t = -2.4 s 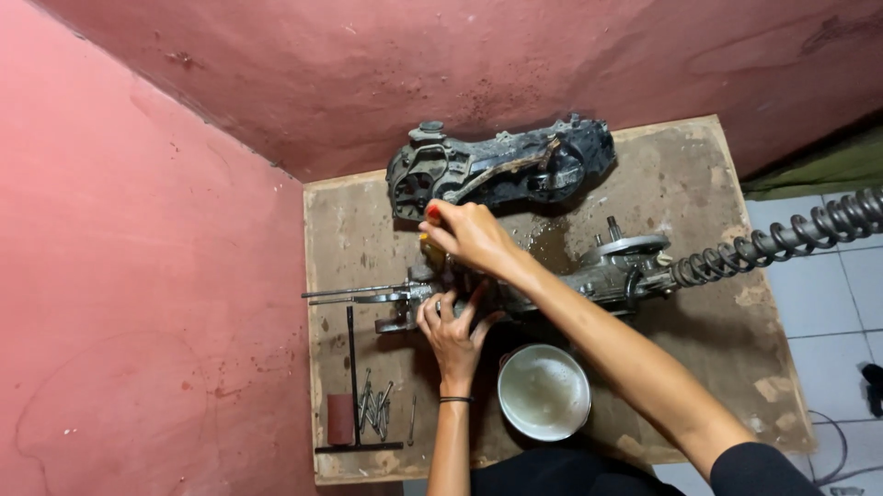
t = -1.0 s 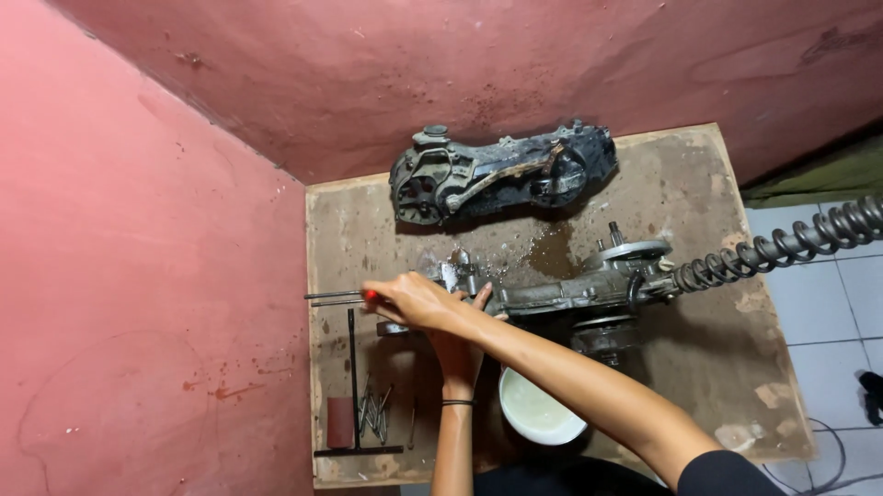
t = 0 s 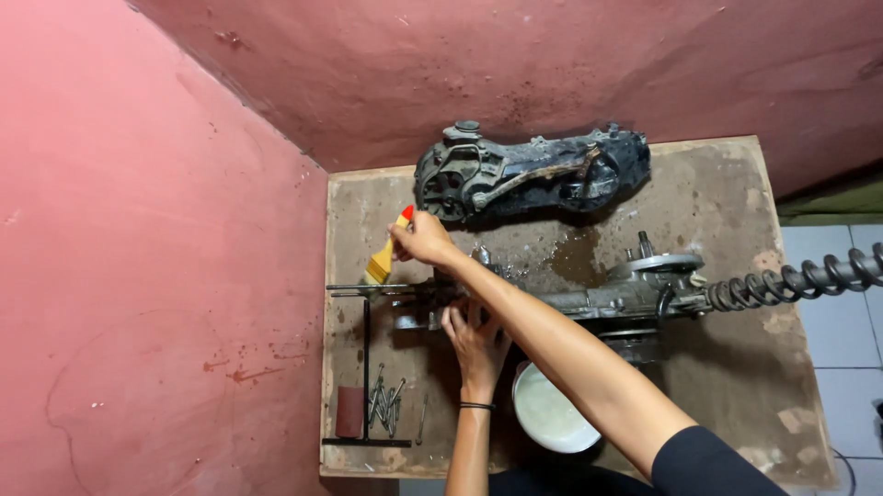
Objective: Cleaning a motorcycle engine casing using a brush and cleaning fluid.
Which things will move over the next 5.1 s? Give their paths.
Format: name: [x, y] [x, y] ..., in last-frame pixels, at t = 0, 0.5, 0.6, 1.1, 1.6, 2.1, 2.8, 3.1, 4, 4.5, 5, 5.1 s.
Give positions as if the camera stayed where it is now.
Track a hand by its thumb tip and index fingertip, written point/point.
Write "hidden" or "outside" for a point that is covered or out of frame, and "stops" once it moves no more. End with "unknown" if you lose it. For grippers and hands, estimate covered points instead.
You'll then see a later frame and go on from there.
yellow paintbrush with red tip: [388, 249] [405, 226] [400, 227] [433, 233] [490, 233] [661, 228] [806, 430] outside outside outside [773, 478] [762, 473]
silver engine casing with attached shock absorber: [555, 304] [548, 304] [545, 303] [537, 303] [546, 308] [557, 311] [560, 314] [557, 325] [561, 327] [553, 327] stops
left hand: [507, 334]/[501, 309] [513, 327]/[502, 304] [516, 320]/[504, 301] [523, 322]/[510, 291] [530, 337]/[504, 301] [530, 347]/[509, 309] [532, 358]/[516, 324] [533, 366]/[512, 329] [388, 348]/[410, 332] [397, 321]/[398, 322] [410, 313]/[411, 319] [415, 311]/[414, 320]
right hand: [389, 226]/[395, 239] [395, 220]/[409, 219] [391, 232]/[407, 230] [425, 200]/[433, 215] [481, 208]/[490, 217] [667, 219]/[655, 229] unknown

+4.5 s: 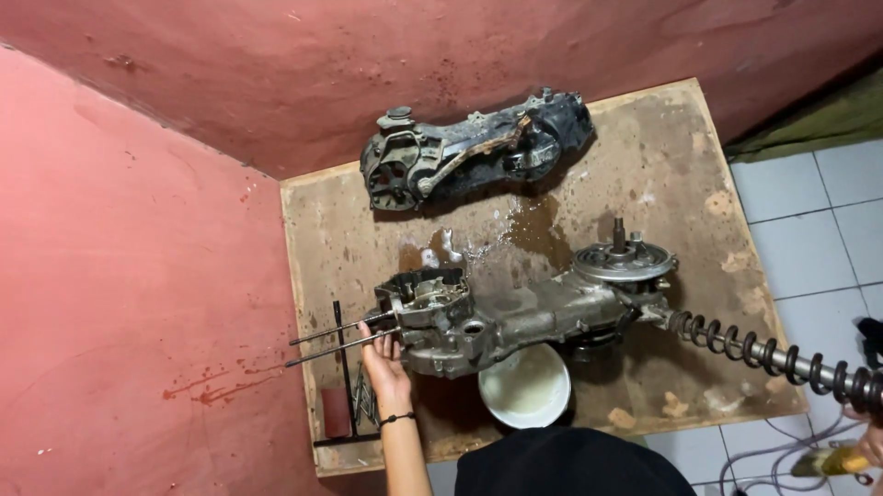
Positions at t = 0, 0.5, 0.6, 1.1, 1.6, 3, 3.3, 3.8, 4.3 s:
yellow paintbrush with red tip: [788, 459] [730, 443] [718, 440] [534, 399] [514, 414] [586, 271] [502, 272] [517, 266] [508, 262]
left hand: [358, 334]/[364, 333] [372, 324]/[377, 328] stops

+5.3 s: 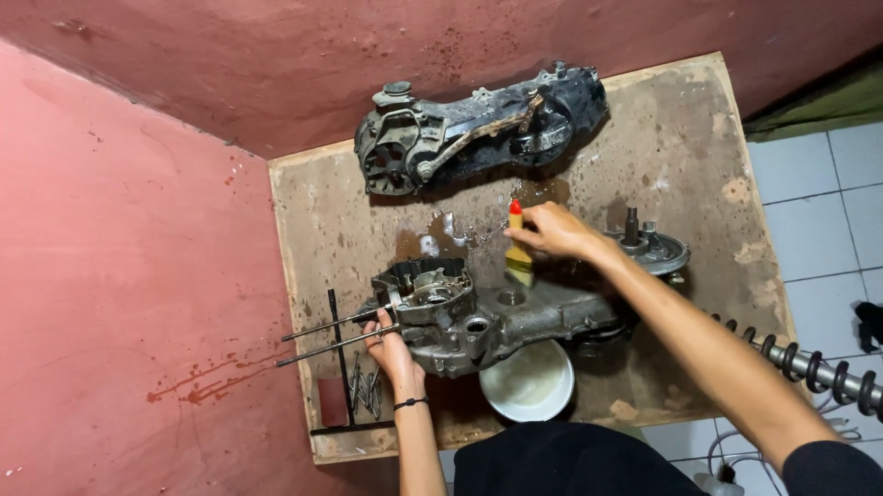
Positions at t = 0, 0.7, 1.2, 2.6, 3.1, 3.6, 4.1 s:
yellow paintbrush with red tip: [517, 244] [520, 260] [476, 245] [581, 240] [525, 320] [674, 299] [680, 313]
right hand: [503, 239]/[517, 244] [509, 251]/[521, 254] [470, 233]/[481, 246] [576, 221]/[595, 233] [528, 328]/[535, 317] [671, 307]/[676, 298] [672, 339]/[668, 323]

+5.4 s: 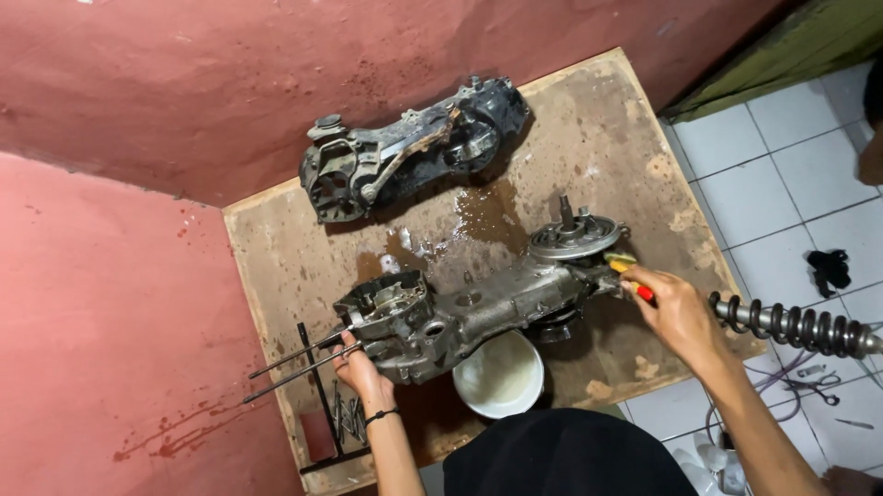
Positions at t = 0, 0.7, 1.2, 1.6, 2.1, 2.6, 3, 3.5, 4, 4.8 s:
yellow paintbrush with red tip: [629, 276] [592, 291] [513, 371] [508, 384] [516, 373] [553, 347] [639, 276] [602, 290] [631, 274] [656, 232]
right hand: [620, 298]/[609, 279] [599, 312]/[592, 295] [517, 373]/[501, 363] [534, 405]/[504, 393] [528, 393]/[510, 378] [563, 359]/[554, 347] [642, 288]/[637, 273] [602, 309]/[598, 291] [624, 289]/[623, 277] [656, 234]/[658, 230]

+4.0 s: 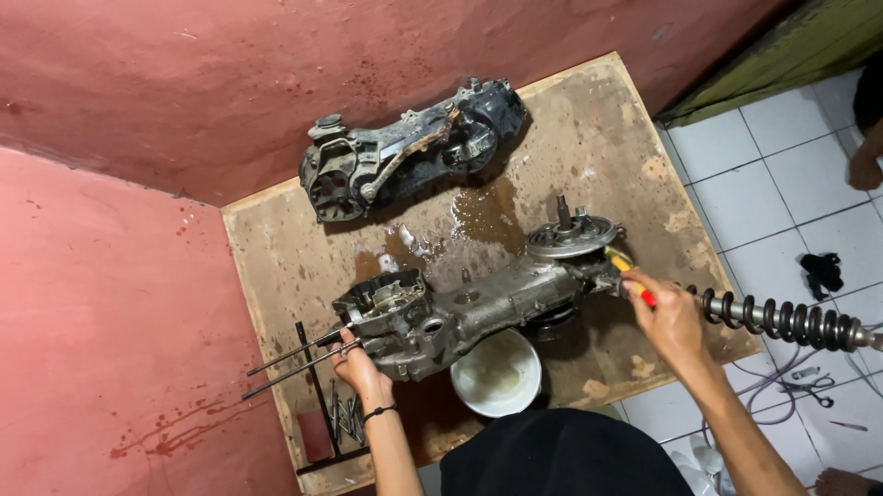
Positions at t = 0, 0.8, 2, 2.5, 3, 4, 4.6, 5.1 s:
yellow paintbrush with red tip: [628, 273] [652, 231] [570, 194] [538, 199] [518, 214] [601, 195] [585, 182] [580, 196]
right hand: [621, 287]/[620, 276] [653, 232]/[655, 229] [568, 167]/[583, 186] [529, 189]/[547, 192] [506, 213]/[529, 211] [591, 181]/[608, 188] [575, 166]/[594, 174] [575, 176]/[592, 182]

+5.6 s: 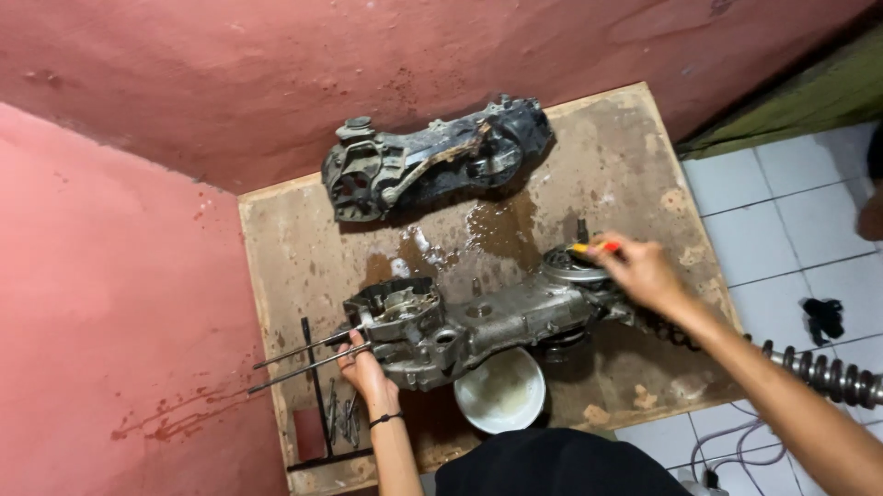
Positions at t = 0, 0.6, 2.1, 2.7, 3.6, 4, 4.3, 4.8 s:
yellow paintbrush with red tip: [589, 249] [595, 240] [554, 220] [546, 228] [553, 243] [605, 233] [625, 220] [588, 237]
right hand: [590, 246]/[588, 238] [599, 229]/[600, 230] [545, 204]/[558, 209] [535, 213]/[549, 214] [546, 227]/[565, 233] [597, 219]/[610, 222] [610, 211]/[621, 212] [576, 243]/[588, 233]

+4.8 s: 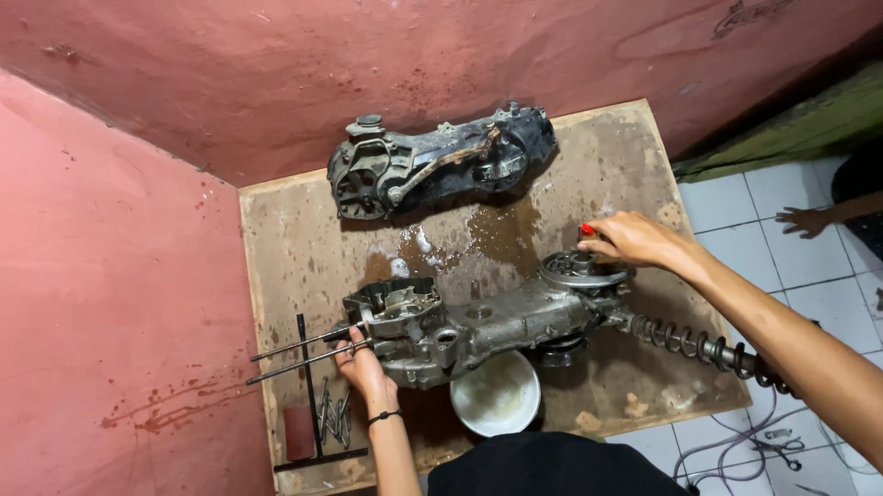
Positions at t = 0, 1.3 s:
yellow paintbrush with red tip: [592, 240] [520, 379]
right hand: [580, 246]/[591, 236] [535, 374]/[526, 370]

